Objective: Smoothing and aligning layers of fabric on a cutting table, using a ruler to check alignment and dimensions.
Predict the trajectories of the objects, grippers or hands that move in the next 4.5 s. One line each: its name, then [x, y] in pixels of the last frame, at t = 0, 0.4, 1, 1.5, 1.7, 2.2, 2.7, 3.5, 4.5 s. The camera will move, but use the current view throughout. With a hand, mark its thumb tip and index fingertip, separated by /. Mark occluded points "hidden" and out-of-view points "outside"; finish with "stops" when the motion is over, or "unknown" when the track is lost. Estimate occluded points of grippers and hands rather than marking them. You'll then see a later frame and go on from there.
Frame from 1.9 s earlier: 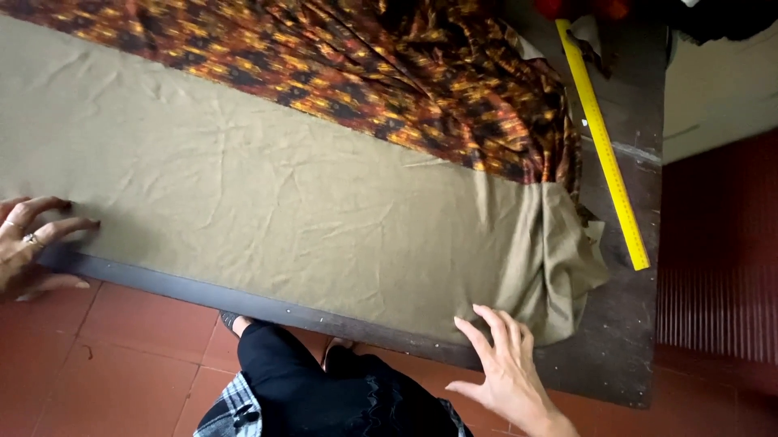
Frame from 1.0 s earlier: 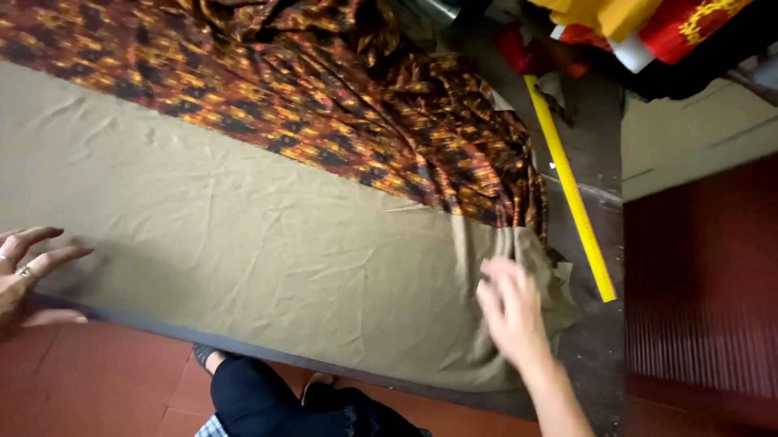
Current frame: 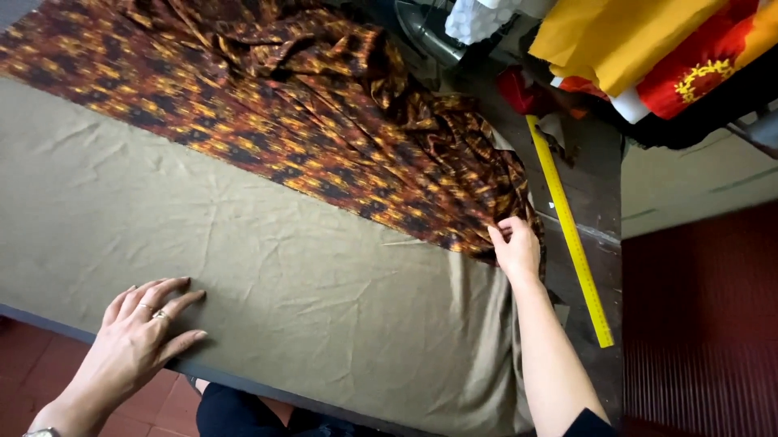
folded fabric with orange-black print and olive reverse side: [237, 212] [242, 216] [242, 216] [242, 216] [242, 216] [244, 201] [239, 200] [234, 203] [204, 195]
left hand: [200, 339]/[199, 294] [171, 319]/[169, 276] outside outside outside/[30, 265] [38, 326]/[66, 269] [36, 327]/[65, 273] [35, 316]/[58, 275] [2, 211]/[11, 162]
right hand: [492, 228]/[500, 229] [470, 279]/[484, 256] [402, 336]/[430, 310] [371, 387]/[395, 347] [374, 435]/[402, 375] [387, 433]/[403, 385] [396, 436]/[413, 387] [398, 433]/[414, 393] [375, 326]/[402, 300]

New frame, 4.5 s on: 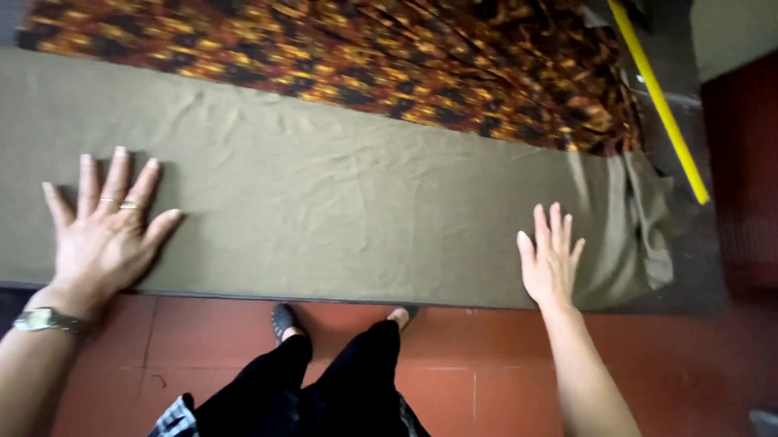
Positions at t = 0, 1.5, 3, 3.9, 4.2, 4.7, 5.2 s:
folded fabric with orange-black print and olive reverse side: [316, 152] [316, 152] [316, 152] [316, 152] [382, 162] stops
left hand: [180, 217]/[155, 165] [125, 190]/[97, 142] [156, 164]/[130, 114] [426, 293]/[434, 277] [487, 306]/[490, 296] [486, 308]/[489, 303] [473, 311]/[480, 306]
right hand: [523, 239]/[540, 210] [526, 240]/[543, 212] [528, 222]/[544, 196] [585, 268]/[583, 256] [587, 303]/[585, 296] [576, 313]/[573, 306] [574, 315]/[572, 306]

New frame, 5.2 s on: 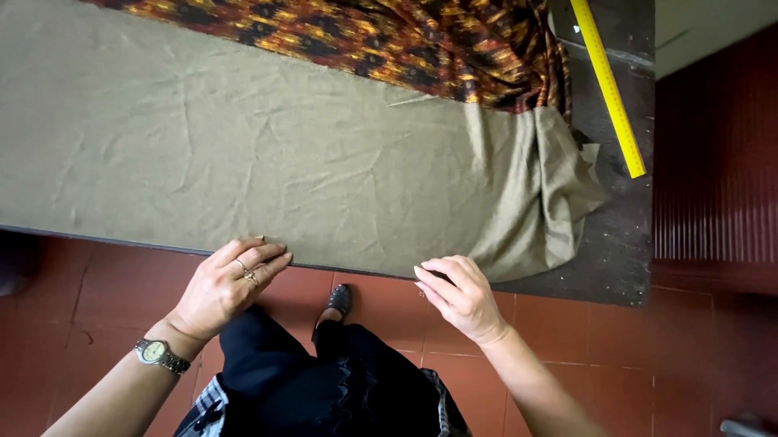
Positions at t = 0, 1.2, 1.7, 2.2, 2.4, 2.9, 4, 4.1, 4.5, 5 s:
folded fabric with orange-black print and olive reverse side: [213, 95] [213, 96] [213, 95] [232, 109] [225, 104] [225, 98] [209, 92] [208, 89] [209, 84] [205, 83]
left hand: [274, 264]/[289, 259] [265, 264]/[275, 259] [262, 263]/[274, 260] [189, 255]/[191, 237] [142, 251]/[145, 235] [110, 249]/[131, 237] outside outside outside outside
right hand: [419, 282]/[416, 271] [442, 282]/[441, 270] [411, 282]/[406, 277] [349, 284]/[349, 260] [309, 283]/[306, 260] [308, 267]/[298, 262] [168, 255]/[169, 240] [146, 256]/[149, 229] [113, 241]/[100, 224] [117, 236]/[100, 223]

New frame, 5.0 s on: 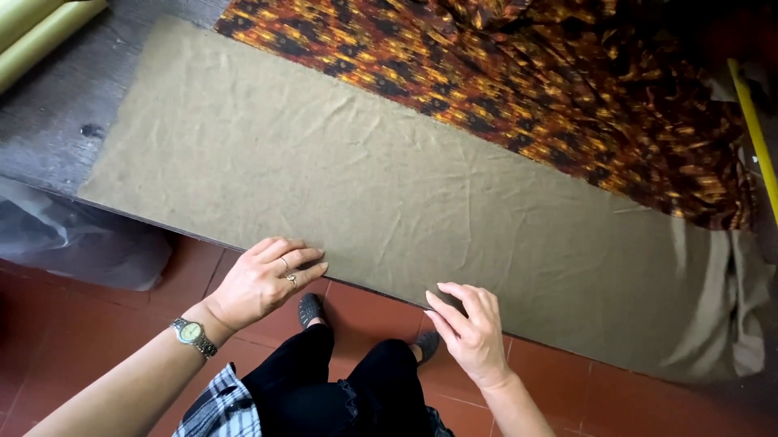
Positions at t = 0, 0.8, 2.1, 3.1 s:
left hand: [308, 272]/[327, 267] [239, 254]/[255, 244] [152, 230]/[167, 218] [93, 210]/[97, 202]
right hand: [430, 307]/[429, 297] [377, 289]/[371, 281] [361, 287]/[354, 276] [362, 286]/[354, 275]

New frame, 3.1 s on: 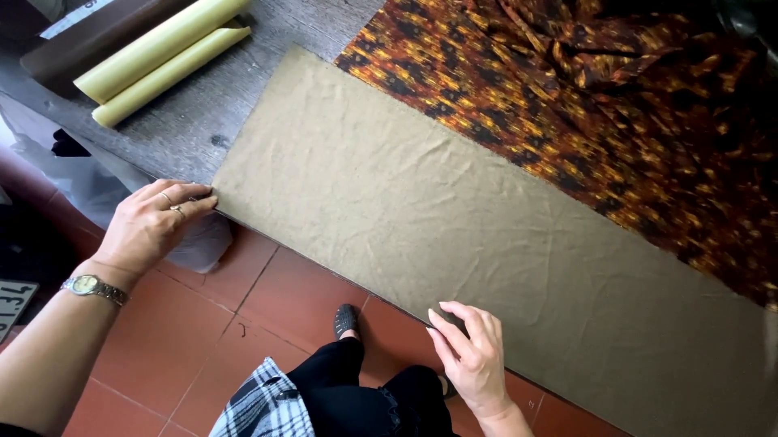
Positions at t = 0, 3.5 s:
folded fabric with orange-black print and olive reverse side: [557, 233] [502, 222]
right hand: [435, 325]/[430, 313] [701, 362]/[735, 348]

